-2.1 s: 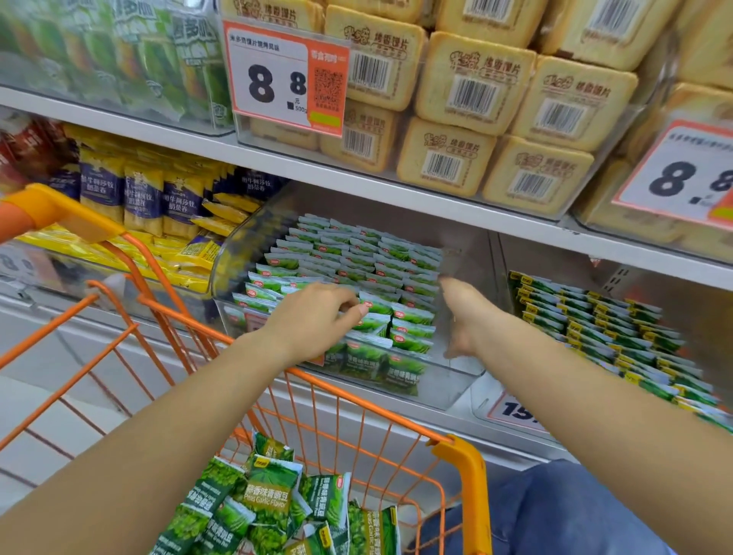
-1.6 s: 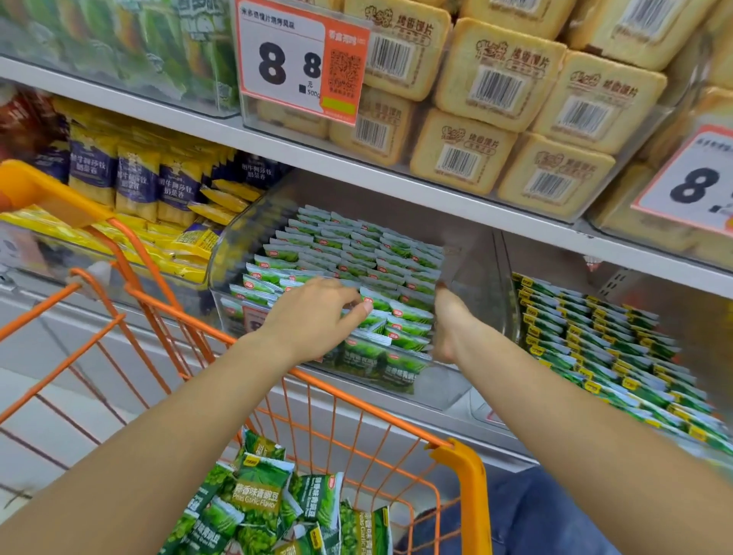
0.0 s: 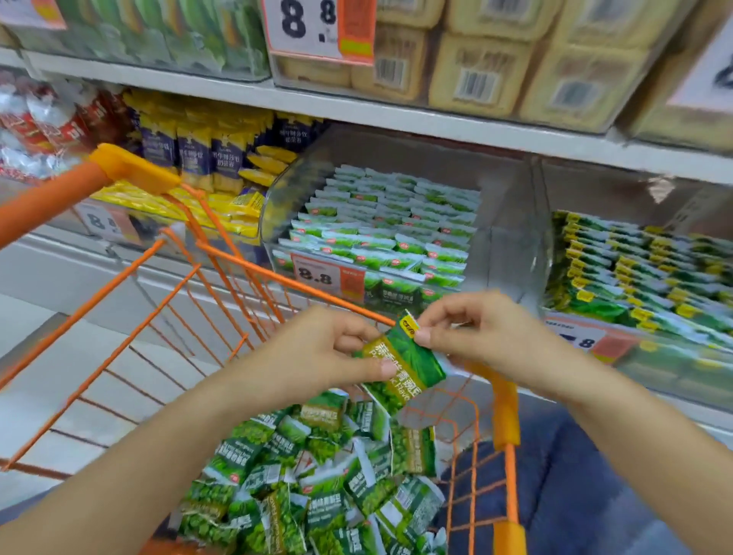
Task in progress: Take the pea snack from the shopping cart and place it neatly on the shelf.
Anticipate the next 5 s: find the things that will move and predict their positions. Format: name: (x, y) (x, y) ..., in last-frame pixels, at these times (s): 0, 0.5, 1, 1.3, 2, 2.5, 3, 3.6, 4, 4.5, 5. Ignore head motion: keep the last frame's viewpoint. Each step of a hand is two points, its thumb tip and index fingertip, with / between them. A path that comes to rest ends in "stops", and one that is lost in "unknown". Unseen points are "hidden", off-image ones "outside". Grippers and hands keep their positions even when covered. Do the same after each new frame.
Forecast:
green and gold pea snack packet: (401, 366) (665, 263) (596, 309) hidden hidden hidden hidden hidden hidden hidden hidden
green and gold pea snack packet: hidden hidden hidden hidden hidden hidden (307, 402) (369, 290) (520, 286) (616, 289) (601, 316)
left hand: (401, 369)/(400, 353) (514, 281)/(475, 264) (511, 282)/(478, 288) (508, 276)/(495, 279) (234, 419)/(238, 399) (242, 422)/(223, 418) (250, 386)/(261, 374) (372, 298)/(374, 278) (513, 297)/(504, 229) (547, 278)/(513, 236) (539, 285)/(514, 244)
right hand: (407, 339)/(413, 339) (660, 274)/(671, 260) (598, 316)/(627, 308) (596, 283)/(606, 277) (322, 425)/(306, 400) (323, 444)/(313, 396) (321, 415)/(301, 395) (406, 261)/(382, 267) (507, 306)/(513, 275) (620, 282)/(624, 278) (600, 318)/(623, 324)

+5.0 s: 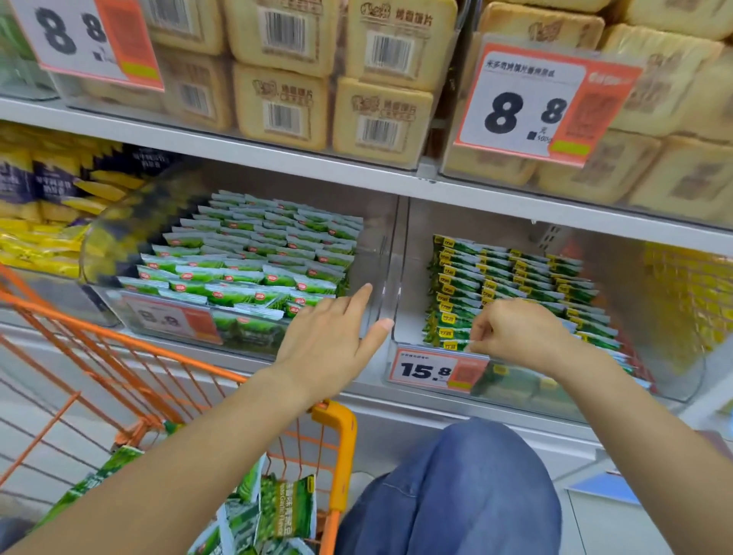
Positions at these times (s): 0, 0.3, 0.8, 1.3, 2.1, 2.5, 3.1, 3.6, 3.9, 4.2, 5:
green and gold pea snack packet: (147, 458) (147, 458) (147, 458) (137, 462) (279, 371) (493, 305) (458, 339) (462, 328) (464, 342) (460, 344) (454, 340)
left hand: (387, 318)/(371, 274) (286, 361)/(307, 334) (75, 503)/(83, 459) (74, 482)/(73, 459) (271, 351)/(261, 350) (415, 316)/(416, 285) (399, 323)/(412, 306) (399, 323)/(412, 304) (398, 326)/(408, 308) (446, 316)/(445, 316) (459, 298)/(452, 302)
right hand: (459, 343)/(476, 348) (338, 351)/(346, 359) (185, 464)/(189, 461) (164, 469)/(174, 469) (282, 375)/(284, 322) (494, 307)/(494, 289) (458, 344)/(462, 336) (460, 318)/(468, 318) (460, 343)/(465, 344) (462, 346)/(454, 346) (477, 344)/(457, 358)

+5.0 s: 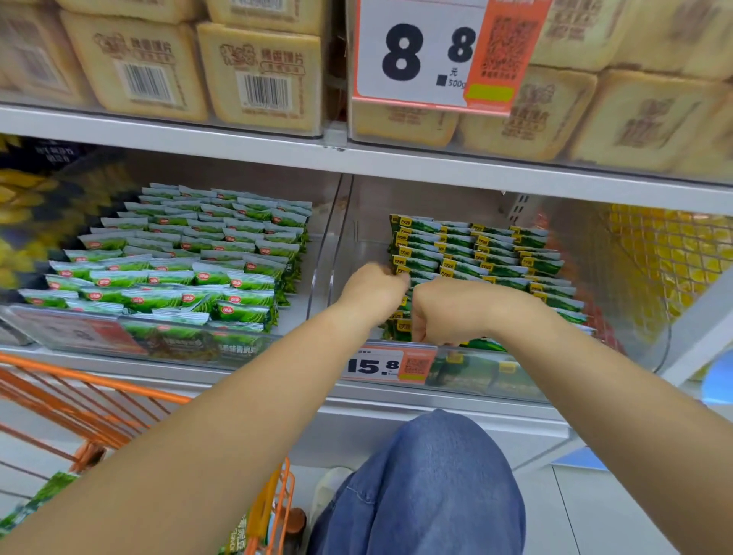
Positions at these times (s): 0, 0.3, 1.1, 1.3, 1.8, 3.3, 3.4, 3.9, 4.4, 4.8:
green and gold pea snack packet: (405, 328) (419, 333) stops
green and gold pea snack packet: hidden hidden hidden hidden hidden (402, 295) (416, 272) (376, 222) (372, 229) (368, 234)
left hand: (408, 282)/(404, 287) (411, 255)/(441, 289) (430, 235)/(427, 246) (250, 331)/(275, 335) outside (316, 242)/(316, 233) (311, 249)/(303, 250) (303, 272)/(300, 295) (300, 272)/(294, 314) (230, 310)/(248, 289)
right hand: (431, 330)/(412, 347) (438, 278)/(441, 297) (454, 282)/(446, 285) (300, 335)/(298, 335) outside (390, 293)/(396, 280) (404, 268)/(421, 241) (380, 219)/(384, 207) (389, 223)/(389, 201) (300, 294)/(304, 297)

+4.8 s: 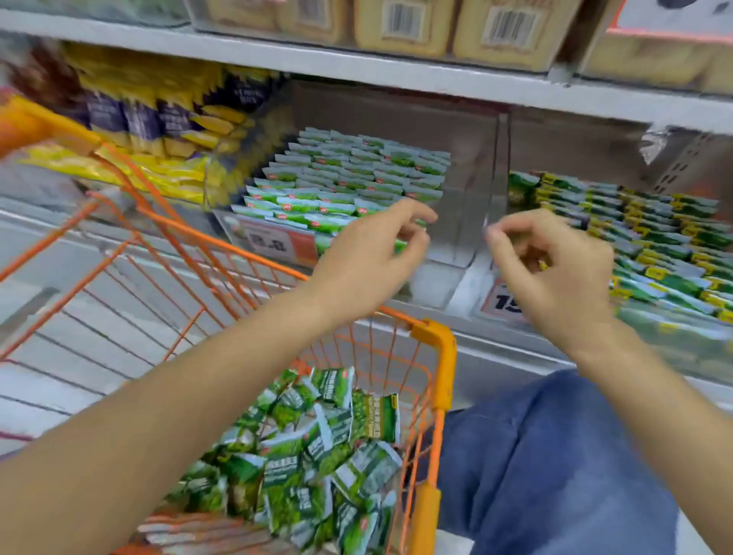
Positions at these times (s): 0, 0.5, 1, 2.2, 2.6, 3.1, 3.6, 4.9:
green and gold pea snack packet: (244, 485) (244, 485) (236, 491) (326, 236) (579, 188) (512, 185) (504, 195) hidden
left hand: (425, 233)/(436, 218) (172, 411)/(173, 387) (184, 390)/(186, 372) (341, 253)/(326, 208) (442, 226)/(417, 216) (440, 226)/(421, 222) (434, 229)/(419, 231) (167, 377)/(175, 368)
right hand: (498, 222)/(494, 228) (238, 439)/(265, 430) (233, 459)/(245, 467) (314, 229)/(326, 231) (577, 197)/(588, 188) (524, 181)/(520, 165) (529, 192)/(520, 169) (203, 453)/(218, 454)

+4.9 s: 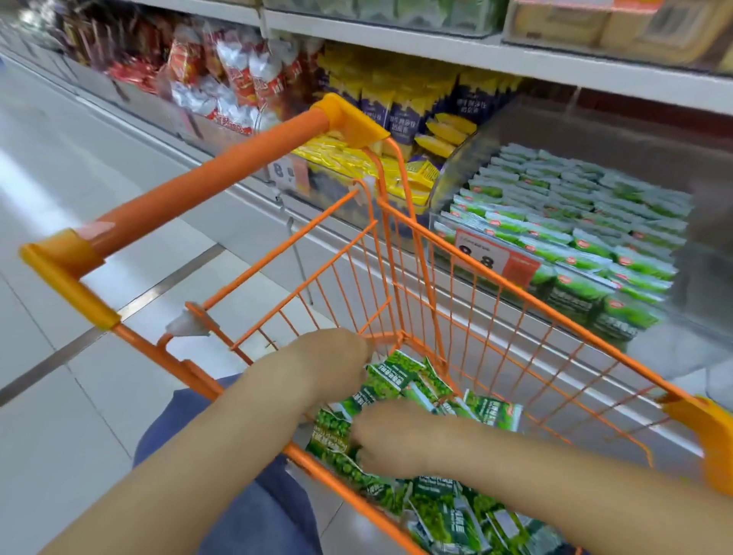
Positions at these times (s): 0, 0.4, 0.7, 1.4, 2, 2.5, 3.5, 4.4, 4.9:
green and gold pea snack packet: (330, 433) (331, 430) (350, 395) (508, 298) outside outside outside hidden hidden
left hand: (365, 361)/(364, 353) (361, 364)/(360, 358) (376, 303)/(374, 305) (495, 288)/(498, 290) outside outside/(683, 284) outside/(681, 279) (415, 390)/(402, 360) (367, 387)/(360, 367)
right hand: (374, 442)/(386, 448) (341, 415)/(357, 400) (366, 385)/(368, 389) (547, 298)/(544, 265) outside outside outside (486, 393)/(479, 373) (389, 431)/(345, 421)

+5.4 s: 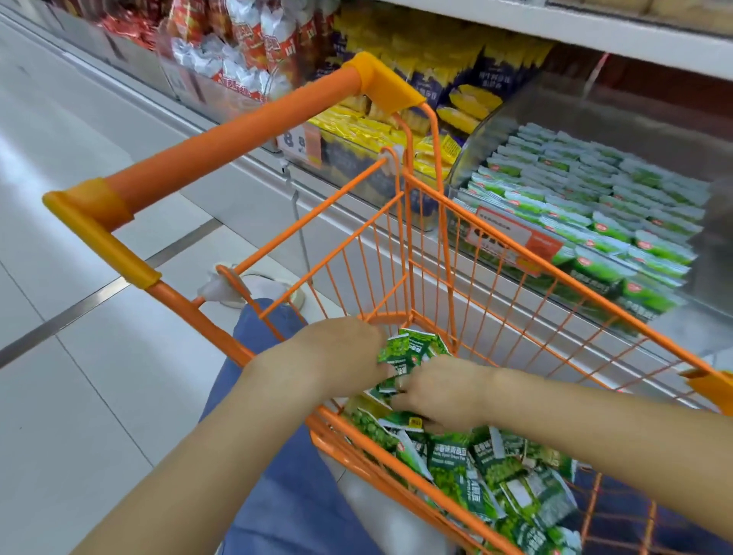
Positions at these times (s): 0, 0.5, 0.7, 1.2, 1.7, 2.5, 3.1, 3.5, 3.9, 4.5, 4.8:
green and gold pea snack packet: (384, 412) (477, 310) (492, 273) (731, 256) outside outside hidden hidden hidden hidden hidden
green and gold pea snack packet: hidden (374, 424) (374, 424) (374, 424) (374, 424) (374, 424) (374, 424) (374, 424) (366, 408) (469, 283) (478, 264)
left hand: (392, 358)/(378, 341) (495, 330)/(482, 258) (510, 272)/(495, 257) outside/(732, 252) outside/(681, 252) outside/(688, 252) (411, 322)/(400, 316) (394, 327)/(387, 326) (394, 328)/(383, 329) (439, 287)/(470, 257) (467, 255)/(457, 249)
right hand: (417, 408)/(394, 393) (478, 297)/(449, 309) (556, 252)/(519, 255) outside/(730, 255) outside outside (496, 323)/(481, 319) (394, 375)/(406, 382) (369, 405)/(390, 401) (473, 275)/(460, 290) (485, 239)/(453, 257)

